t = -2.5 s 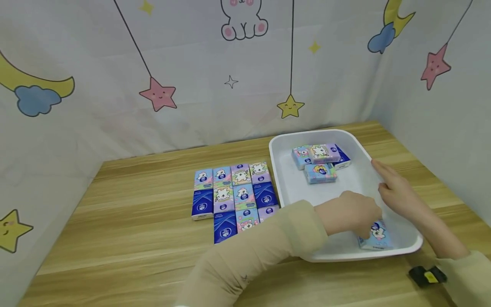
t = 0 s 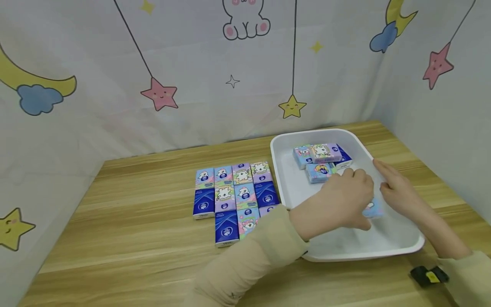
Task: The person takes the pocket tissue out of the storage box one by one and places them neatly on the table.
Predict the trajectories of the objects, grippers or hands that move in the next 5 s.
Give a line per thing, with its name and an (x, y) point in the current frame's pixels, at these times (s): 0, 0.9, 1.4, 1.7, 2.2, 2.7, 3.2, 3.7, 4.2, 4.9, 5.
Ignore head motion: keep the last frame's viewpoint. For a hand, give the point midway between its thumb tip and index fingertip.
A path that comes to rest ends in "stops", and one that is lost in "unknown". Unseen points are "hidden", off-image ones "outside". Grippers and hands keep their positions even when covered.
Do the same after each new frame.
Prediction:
light blue tissue pack with white cartoon animal: (361, 194) (333, 207) (287, 207) (262, 211) (222, 217) (203, 224) (201, 228) (203, 230) stops
left hand: (358, 205) (328, 205) (284, 206) (260, 210) (221, 215) (202, 222) (200, 225) (203, 227) (204, 227) (208, 224) (209, 221)

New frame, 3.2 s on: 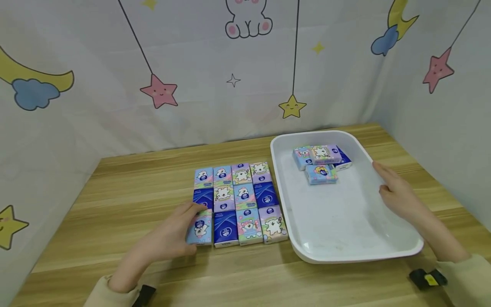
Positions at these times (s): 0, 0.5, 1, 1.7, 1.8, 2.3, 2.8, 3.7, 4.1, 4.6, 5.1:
left hand: (199, 225) (201, 227) (203, 227) (207, 224) (208, 221) (212, 207) (233, 194) (294, 161) (312, 151) (323, 148) (324, 149)

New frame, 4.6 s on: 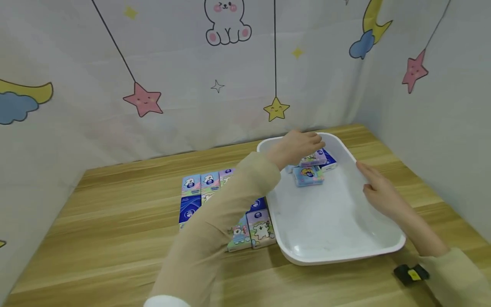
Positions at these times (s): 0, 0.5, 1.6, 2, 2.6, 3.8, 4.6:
purple tissue pack with white cartoon animal: (311, 157) (312, 157) (309, 161) (307, 167) (311, 168) (262, 216) (267, 259)
left hand: (307, 150) (309, 150) (305, 162) (303, 167) (306, 169) (262, 216) (263, 254)

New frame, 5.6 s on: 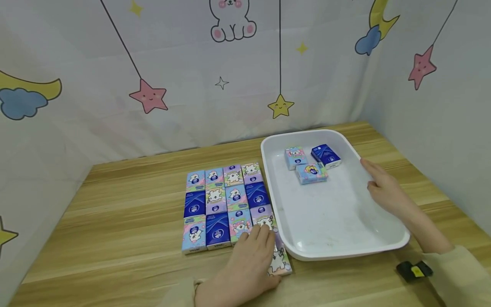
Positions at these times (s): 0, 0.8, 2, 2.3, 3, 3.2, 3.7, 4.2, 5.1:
light blue tissue pack with yellow cartoon: (311, 174) (311, 174) (311, 174) (311, 174) (311, 174) (311, 174) (313, 175) (310, 179) (304, 189)
left hand: (272, 253) (274, 255) (281, 200) (296, 182) (312, 171) (315, 175) (316, 172) (318, 176) (307, 189)

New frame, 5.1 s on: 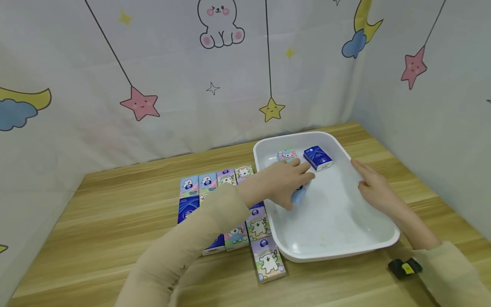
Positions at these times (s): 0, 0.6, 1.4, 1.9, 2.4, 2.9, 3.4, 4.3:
light blue tissue pack with yellow cartoon: (296, 190) (283, 204) (254, 240) (245, 255) (246, 263) stops
left hand: (299, 190) (284, 203) (257, 235) (246, 249) (247, 256) (246, 258) (247, 260) (257, 260)

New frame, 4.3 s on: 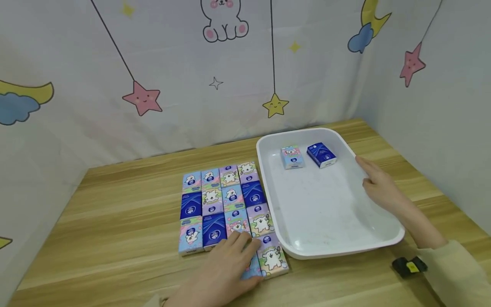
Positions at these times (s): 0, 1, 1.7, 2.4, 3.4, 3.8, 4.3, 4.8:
pastel blue tissue pack with pink cartoon: (292, 157) (292, 157) (292, 157) (292, 157) (293, 157) (293, 160) (294, 160) (300, 165)
left hand: (260, 257) (276, 183) (286, 154) (287, 154) (287, 159) (289, 159) (290, 161) (294, 166)

